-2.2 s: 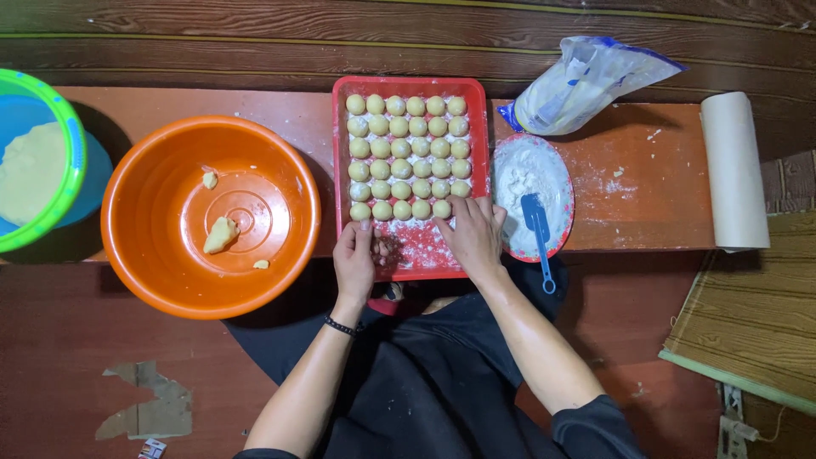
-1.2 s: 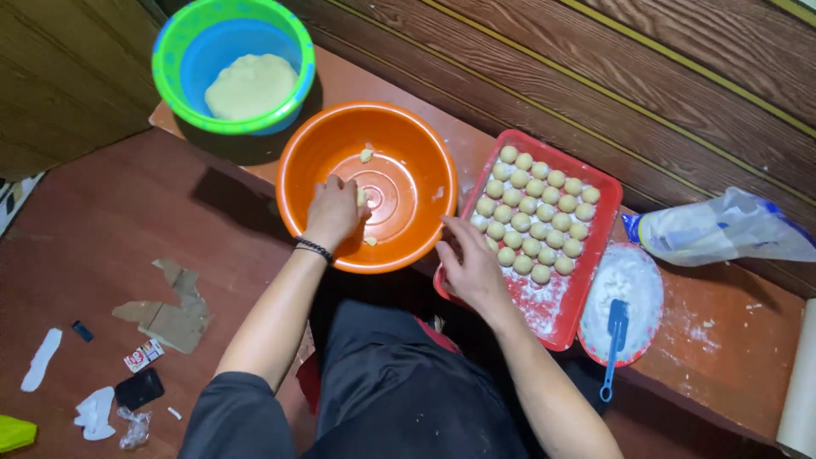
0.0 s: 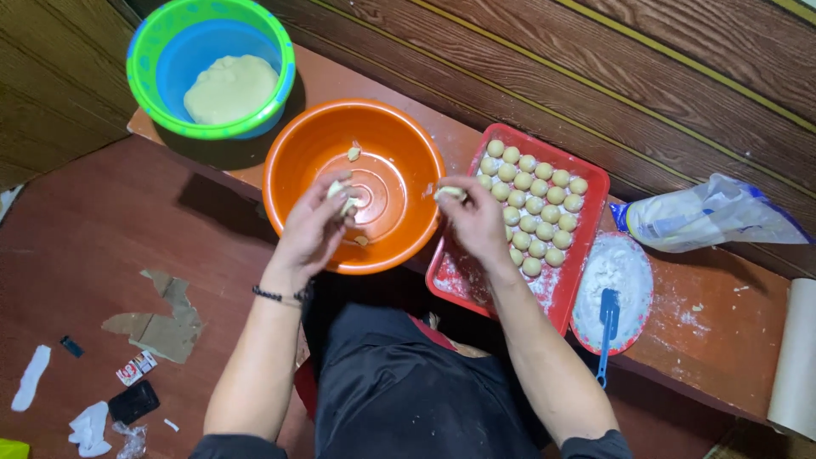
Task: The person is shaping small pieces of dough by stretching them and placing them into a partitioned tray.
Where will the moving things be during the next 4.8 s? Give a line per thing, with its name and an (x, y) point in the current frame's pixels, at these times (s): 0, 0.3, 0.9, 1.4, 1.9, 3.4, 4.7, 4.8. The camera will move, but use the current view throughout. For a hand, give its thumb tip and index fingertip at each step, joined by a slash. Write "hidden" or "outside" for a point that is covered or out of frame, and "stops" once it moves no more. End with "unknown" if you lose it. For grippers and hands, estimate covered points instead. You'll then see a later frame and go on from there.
pale yellow dough piece: (339, 195) (367, 237) (346, 221) (328, 207) (341, 227) (544, 294) stops
small dough lump: (449, 193) (424, 208) (370, 240) (363, 235) (363, 213) (432, 231) stops
left hand: (343, 196)/(343, 174) (369, 205)/(382, 216) (516, 229)/(502, 282) (303, 172)/(326, 205) (337, 205)/(343, 196) (561, 297)/(558, 286) (554, 311)/(551, 306) (555, 295)/(558, 300)
right hand: (435, 202)/(437, 182) (411, 227)/(410, 203) (555, 272)/(541, 253) (372, 259)/(365, 258) (353, 238)/(345, 230) (567, 315)/(582, 282) (581, 290)/(575, 270) (569, 302)/(581, 271)

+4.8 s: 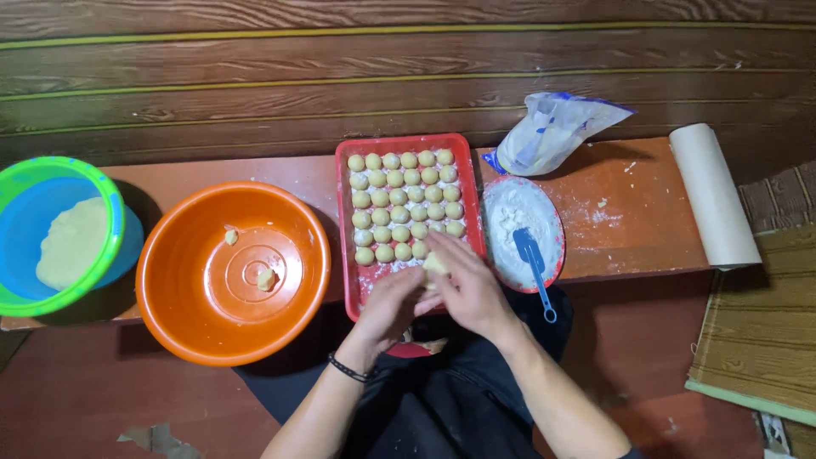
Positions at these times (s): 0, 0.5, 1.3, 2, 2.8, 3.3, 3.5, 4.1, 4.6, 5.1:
left hand: (425, 267)/(436, 268) (431, 278)/(427, 272) (441, 278)/(443, 267) (423, 262)/(436, 266) (417, 261)/(420, 254) (426, 282)/(425, 261) (431, 280)/(428, 263) (430, 272)/(437, 271) (424, 275)/(430, 271) (435, 279)/(436, 262)
right hand: (431, 270)/(425, 238) (430, 279)/(420, 254) (437, 250)/(424, 238) (421, 296)/(416, 247) (420, 283)/(418, 266) (435, 285)/(435, 258) (437, 276)/(422, 248) (432, 245)/(422, 256) (441, 239)/(422, 248) (450, 260)/(447, 223)

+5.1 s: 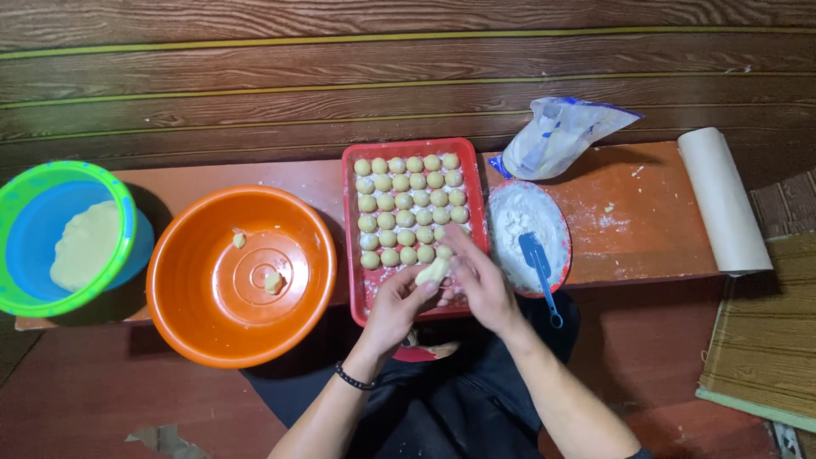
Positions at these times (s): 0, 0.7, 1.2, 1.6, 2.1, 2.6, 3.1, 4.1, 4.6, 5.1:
pale yellow dough piece: (433, 272) (442, 273) (443, 274) (434, 262) (423, 277) (427, 277) (438, 273) (415, 261) (424, 270) (432, 267)
left hand: (439, 282)/(440, 266) (429, 278)/(438, 272) (438, 289)/(442, 277) (418, 263)/(439, 273) (435, 291)/(431, 268) (432, 291)/(430, 271) (433, 285)/(430, 271) (431, 284)/(410, 250) (424, 282)/(422, 262) (427, 283)/(420, 265)
right hand: (454, 264)/(450, 227) (451, 249)/(434, 239) (449, 260)/(437, 241) (429, 274)/(431, 236) (431, 286)/(427, 259) (436, 279)/(429, 262) (447, 267)/(434, 257) (422, 297)/(409, 291) (420, 285)/(426, 260) (445, 264)/(441, 250)

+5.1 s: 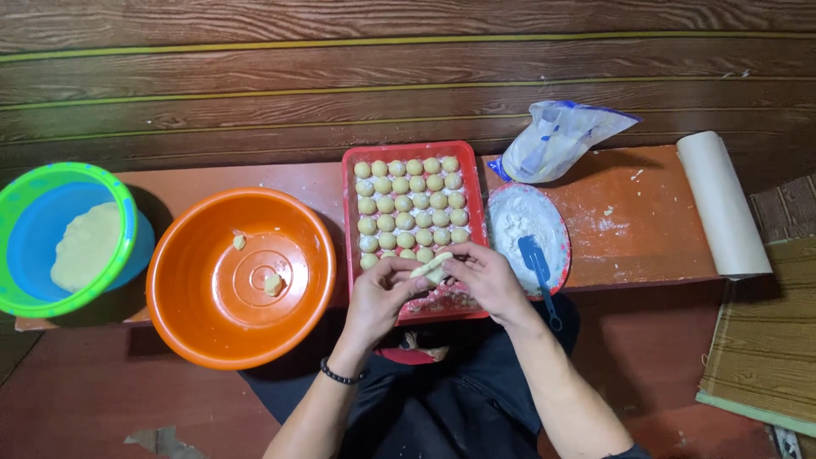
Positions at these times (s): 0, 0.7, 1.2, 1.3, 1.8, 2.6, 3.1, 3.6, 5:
pale yellow dough piece: (432, 266) (433, 260) (425, 256) (424, 259) (434, 264) (433, 259) (435, 244) (421, 253) (437, 266)
left hand: (428, 283)/(421, 264) (407, 267)/(405, 250) (432, 286)/(412, 247) (433, 283)/(413, 248) (425, 275)/(426, 255) (420, 271)/(416, 252) (405, 262)/(403, 242) (424, 273)/(410, 246) (434, 274)/(418, 235)
right hand: (446, 264)/(442, 250) (457, 261)/(452, 247) (440, 303)/(433, 266) (451, 292)/(438, 264) (434, 277)/(435, 256) (456, 260)/(452, 246) (470, 251)/(464, 233) (432, 282)/(423, 266) (438, 276)/(442, 244)

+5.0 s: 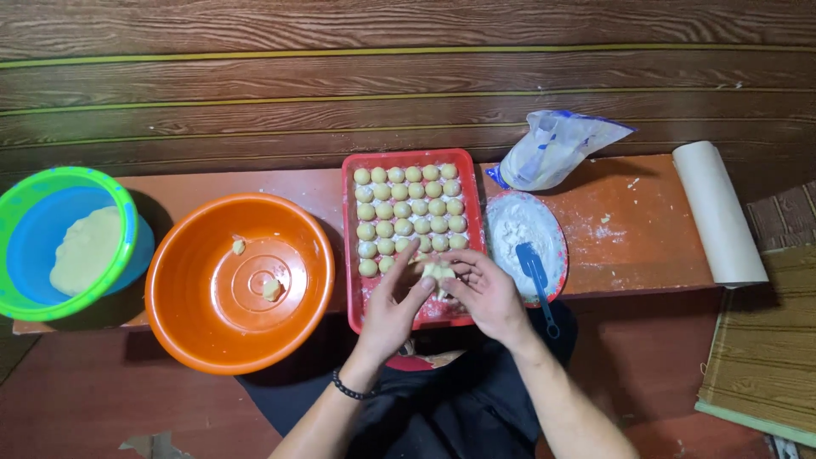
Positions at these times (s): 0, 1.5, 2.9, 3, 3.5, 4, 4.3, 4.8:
left hand: (435, 281)/(418, 242) (429, 280)/(433, 268) (426, 286)/(430, 273) (435, 295)/(439, 278) (425, 288)/(430, 277) (421, 299)/(429, 289) (426, 283)/(426, 263) (436, 294)/(437, 270)
right hand: (438, 284)/(442, 251) (440, 281)/(431, 258) (447, 273)/(441, 255) (431, 283)/(430, 256) (454, 269)/(454, 259) (462, 256)/(450, 251) (446, 276)/(444, 249) (438, 285)/(432, 259)

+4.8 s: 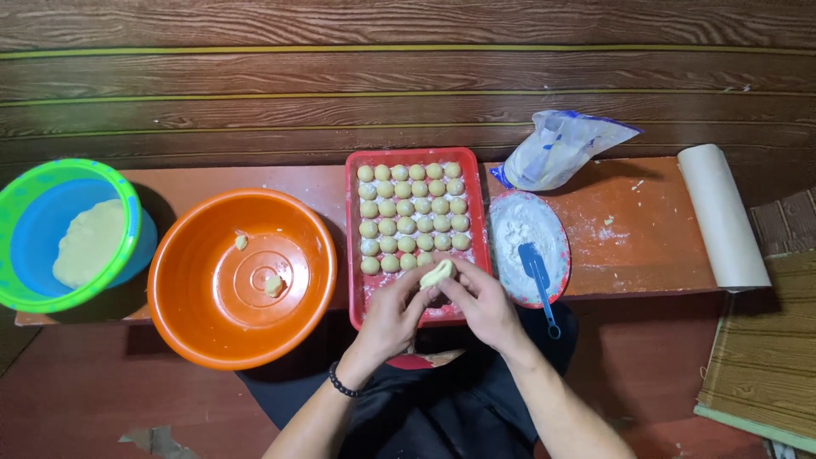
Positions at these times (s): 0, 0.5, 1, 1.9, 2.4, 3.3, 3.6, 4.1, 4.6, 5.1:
pale yellow dough piece: (437, 273) (439, 274) (432, 277) (431, 264) (423, 254) (438, 279) (438, 280) (439, 275) (440, 267) (433, 259)
left hand: (439, 292)/(440, 267) (432, 287)/(435, 277) (430, 291)/(425, 278) (411, 265)/(414, 257) (420, 274)/(414, 244) (431, 290)/(433, 269) (433, 286)/(434, 271) (428, 294)/(429, 277) (413, 272)/(416, 259) (402, 263)/(402, 246)
right hand: (441, 282)/(435, 257) (450, 277)/(445, 260) (449, 282)/(445, 261) (466, 264)/(452, 252) (441, 276)/(439, 255) (441, 288)/(439, 269) (439, 293)/(439, 266) (453, 276)/(448, 256) (465, 274)/(455, 255) (459, 268)/(458, 245)

